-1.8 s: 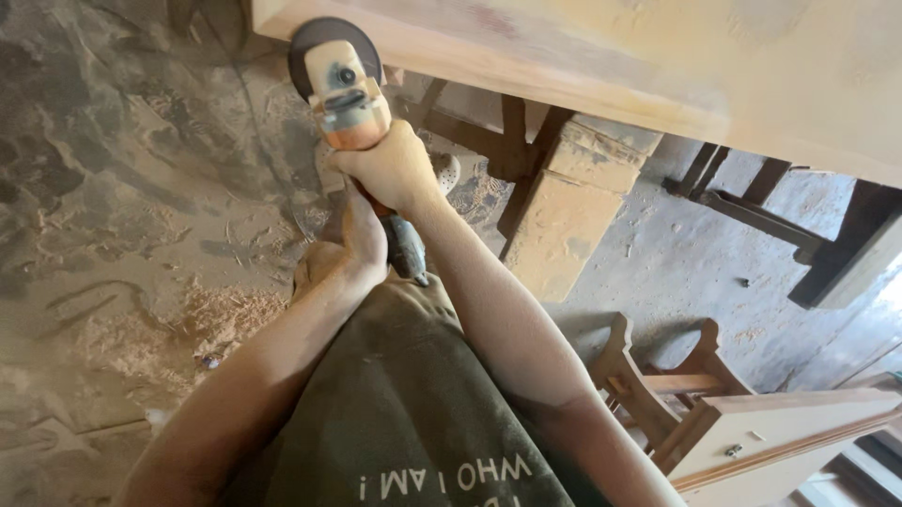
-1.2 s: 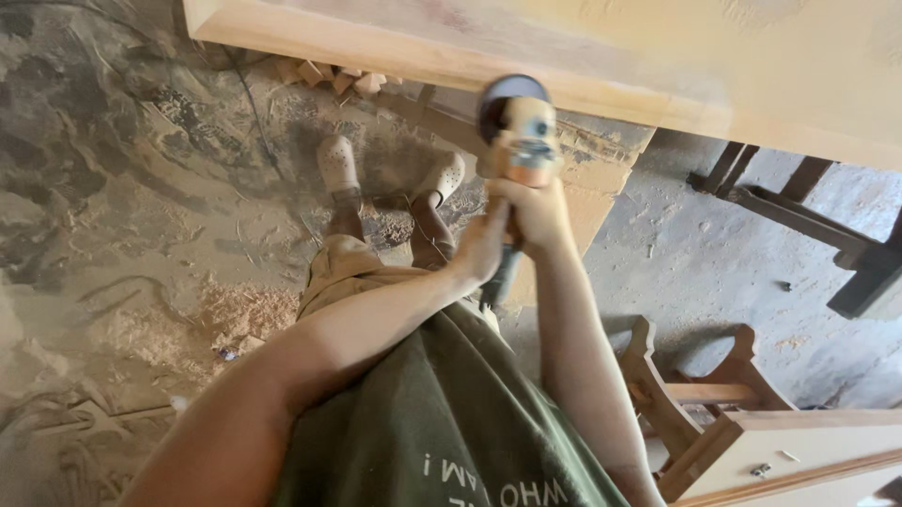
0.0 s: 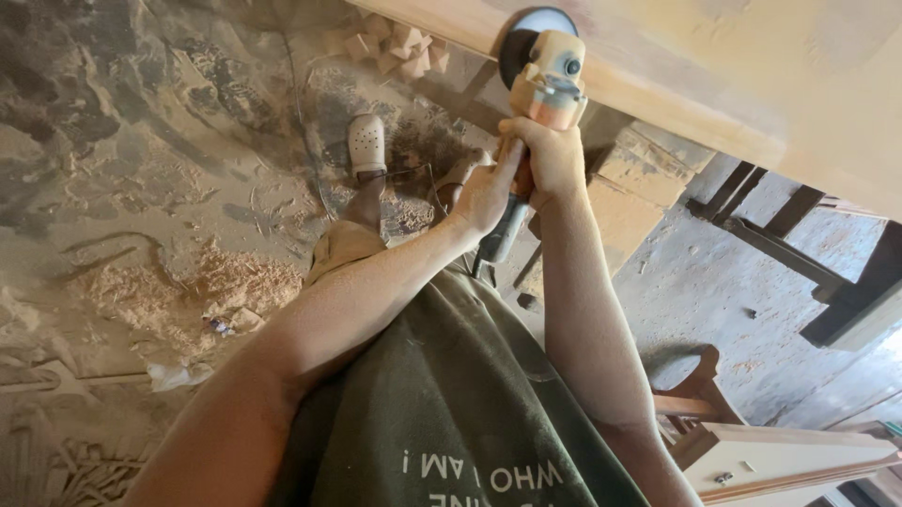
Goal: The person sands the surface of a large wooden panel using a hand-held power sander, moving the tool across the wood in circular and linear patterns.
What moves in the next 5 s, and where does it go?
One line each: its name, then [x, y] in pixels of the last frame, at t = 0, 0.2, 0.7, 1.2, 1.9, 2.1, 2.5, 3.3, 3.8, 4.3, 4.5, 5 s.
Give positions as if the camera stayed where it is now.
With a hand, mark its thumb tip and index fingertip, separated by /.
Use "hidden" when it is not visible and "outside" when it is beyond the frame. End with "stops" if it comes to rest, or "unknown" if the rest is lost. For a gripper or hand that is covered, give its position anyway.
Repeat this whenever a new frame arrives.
orange corded disc sander: [543, 117] [499, 91] [387, 65] [452, 109] [618, 144] [588, 127] [492, 86] [451, 101] [636, 162] [616, 127] [577, 104] [472, 69]
left hand: [514, 145]/[522, 195] [468, 126]/[491, 176] [365, 110]/[415, 158] [422, 143]/[460, 188] [597, 168]/[579, 218] [558, 151]/[551, 205] [463, 119]/[481, 173] [411, 133]/[453, 160] [616, 178]/[602, 219] [592, 145]/[585, 189] [545, 128]/[543, 185] [444, 96]/[467, 150]
right hand: [510, 123]/[513, 128] [462, 103]/[469, 102] [348, 86]/[360, 82] [421, 126]/[432, 126] [596, 150]/[594, 142] [558, 130]/[557, 127] [457, 97]/[463, 100] [419, 125]/[428, 125] [615, 162]/[615, 158] [591, 128]/[592, 125] [543, 106]/[546, 104] [434, 73]/[445, 67]

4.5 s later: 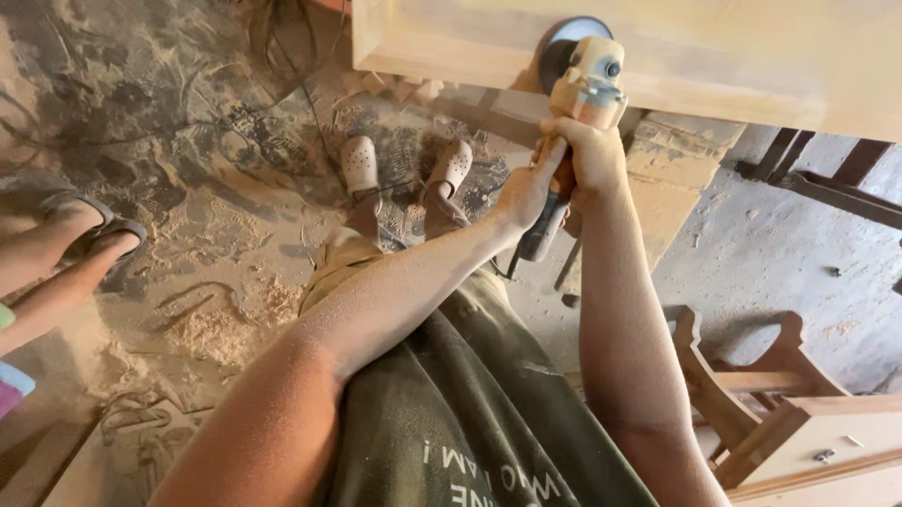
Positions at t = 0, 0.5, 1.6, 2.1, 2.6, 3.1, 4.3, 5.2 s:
orange corded disc sander: [584, 117] [476, 108] [446, 134] [521, 160] [761, 189] [788, 160] [563, 130] [860, 170]
left hand: [555, 144]/[563, 195] [454, 136]/[484, 178] [421, 160]/[458, 192] [491, 184]/[517, 187] [740, 209]/[725, 240] [766, 179]/[756, 198] [540, 160]/[571, 183] [845, 189]/[830, 206]
right hand: [550, 127]/[553, 123] [442, 121]/[451, 112] [411, 151]/[420, 141] [507, 178]/[516, 172] [755, 196]/[752, 185] [781, 164]/[778, 152] [538, 150]/[543, 152] outside/[852, 172]

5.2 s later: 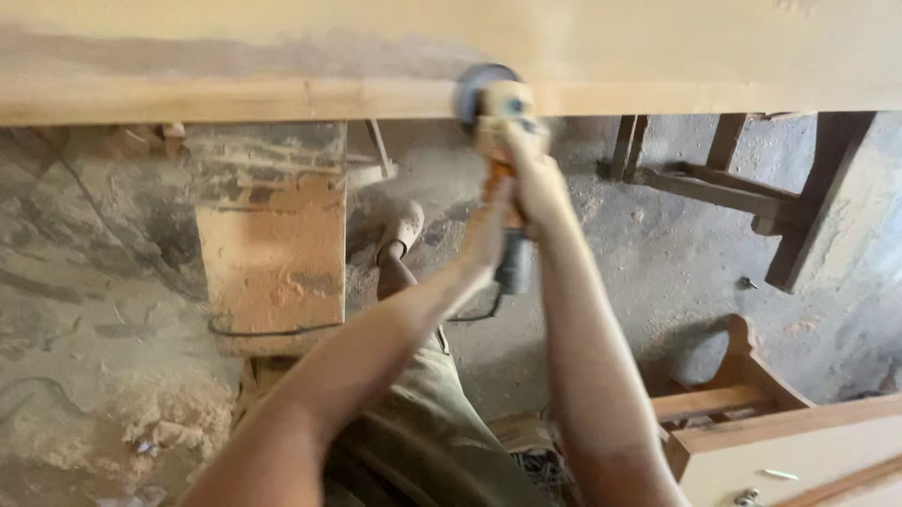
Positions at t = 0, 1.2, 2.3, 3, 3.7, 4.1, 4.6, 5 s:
orange corded disc sander: [506, 158] [381, 162] [155, 158] [664, 161] [569, 152] [392, 157] [203, 163] [384, 162]
left hand: [505, 184]/[527, 205] [379, 188]/[397, 188] [151, 196]/[225, 201] [661, 183]/[664, 211] [569, 174]/[580, 205] [395, 178]/[432, 204] [206, 194]/[277, 194] [390, 195]/[435, 205]
right hand: [510, 132]/[496, 161] [366, 121]/[366, 126] [83, 141]/[152, 169] [690, 128]/[646, 149] [581, 117]/[552, 134] [373, 121]/[381, 144] [134, 154]/[206, 183] [359, 152]/[384, 194]

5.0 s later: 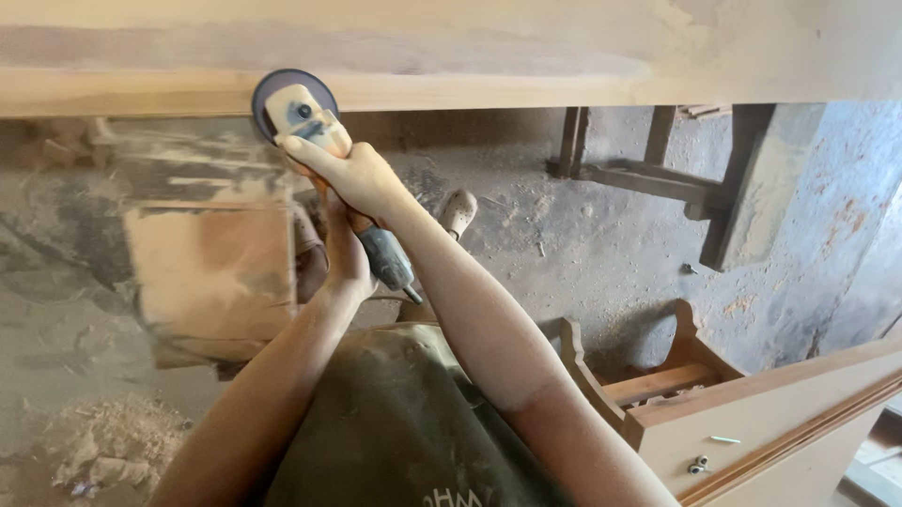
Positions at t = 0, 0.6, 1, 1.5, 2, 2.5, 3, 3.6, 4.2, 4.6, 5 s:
orange corded disc sander: [324, 159] [676, 147] [696, 130] [614, 133] [526, 142] [402, 137] [561, 135] [634, 118] [497, 125] [387, 130] [277, 139]
left hand: [333, 192]/[380, 202] [678, 172]/[675, 200] [695, 154]/[683, 182] [614, 156]/[608, 181] [528, 167]/[535, 190] [403, 168]/[441, 187] [566, 166]/[581, 181] [634, 143]/[630, 174] [498, 156]/[513, 189] [390, 160]/[426, 190] [308, 172]/[357, 183]
right hand: [296, 148]/[327, 191] [701, 127]/[664, 150] [734, 103]/[689, 116] [638, 102]/[607, 109] [539, 114]/[514, 122] [388, 128]/[389, 153] [571, 114]/[551, 141] [663, 87]/[623, 103] [502, 96]/[487, 113] [373, 103]/[378, 134] [246, 169]/[267, 165]

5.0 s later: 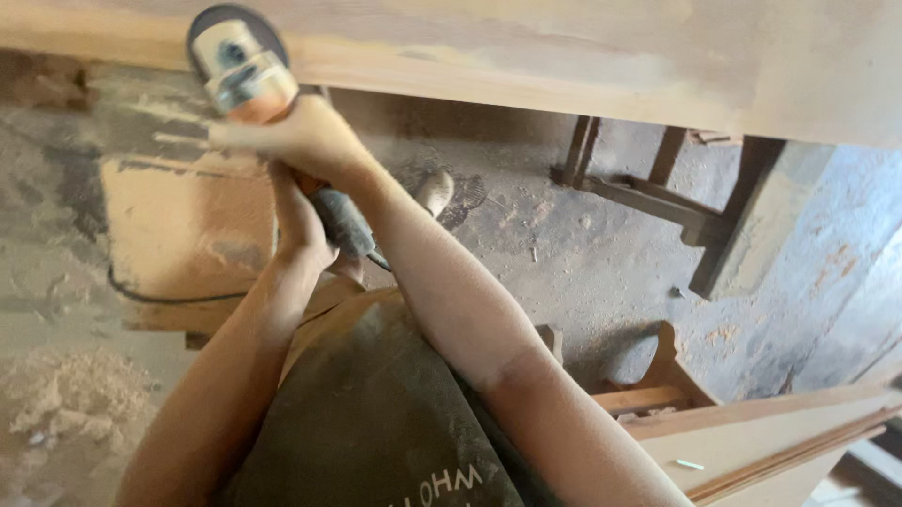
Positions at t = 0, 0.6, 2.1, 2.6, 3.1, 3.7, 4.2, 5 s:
orange corded disc sander: [265, 110] [595, 156] outside outside outside [371, 123] [689, 158] [687, 131]
left hand: [295, 148]/[345, 166] [583, 190]/[592, 214] outside/[91, 159] outside outside [352, 157]/[400, 192] [676, 190]/[676, 202] [670, 159]/[666, 190]
right hand: [226, 137]/[253, 135] [579, 174]/[578, 166] outside outside outside [348, 148]/[354, 151] [675, 169]/[669, 164] [675, 137]/[673, 128]

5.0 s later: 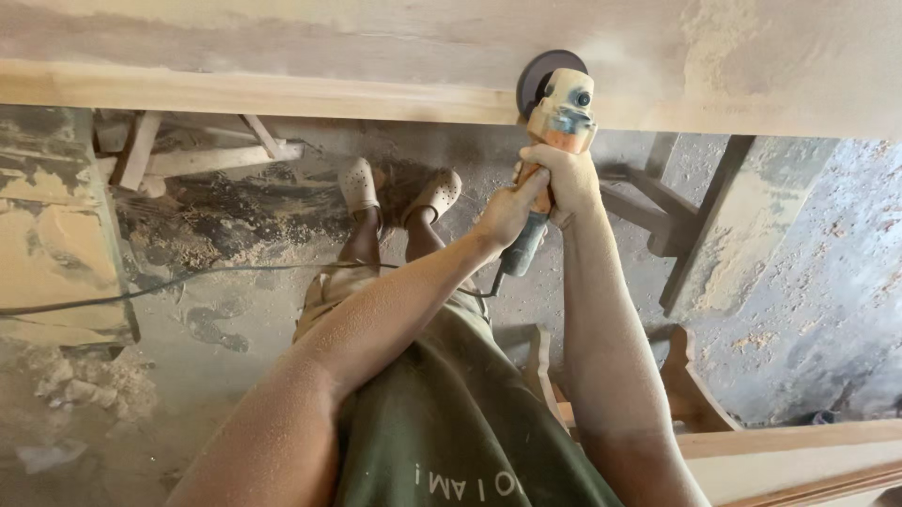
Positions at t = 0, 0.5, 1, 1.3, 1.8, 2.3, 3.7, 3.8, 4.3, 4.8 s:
orange corded disc sander: [558, 141] [510, 141] [446, 127] [378, 134] [533, 169] [795, 169] [686, 130] [675, 128] [612, 124] [533, 135]
left hand: [545, 174]/[553, 208] [503, 173]/[512, 206] [439, 167]/[459, 200] [381, 171]/[418, 198] [534, 200]/[560, 218] [789, 193]/[777, 223] [671, 157]/[675, 193] [660, 158]/[666, 193] [599, 153]/[619, 188] [521, 167]/[564, 183]
right hand: [528, 152]/[535, 138] [480, 153]/[488, 135] [415, 150]/[424, 139] [355, 160]/[364, 152] [523, 196]/[532, 189] [776, 185]/[772, 175] [664, 143]/[664, 136] [652, 145]/[651, 135] [587, 144]/[591, 137] [519, 167]/[521, 155]

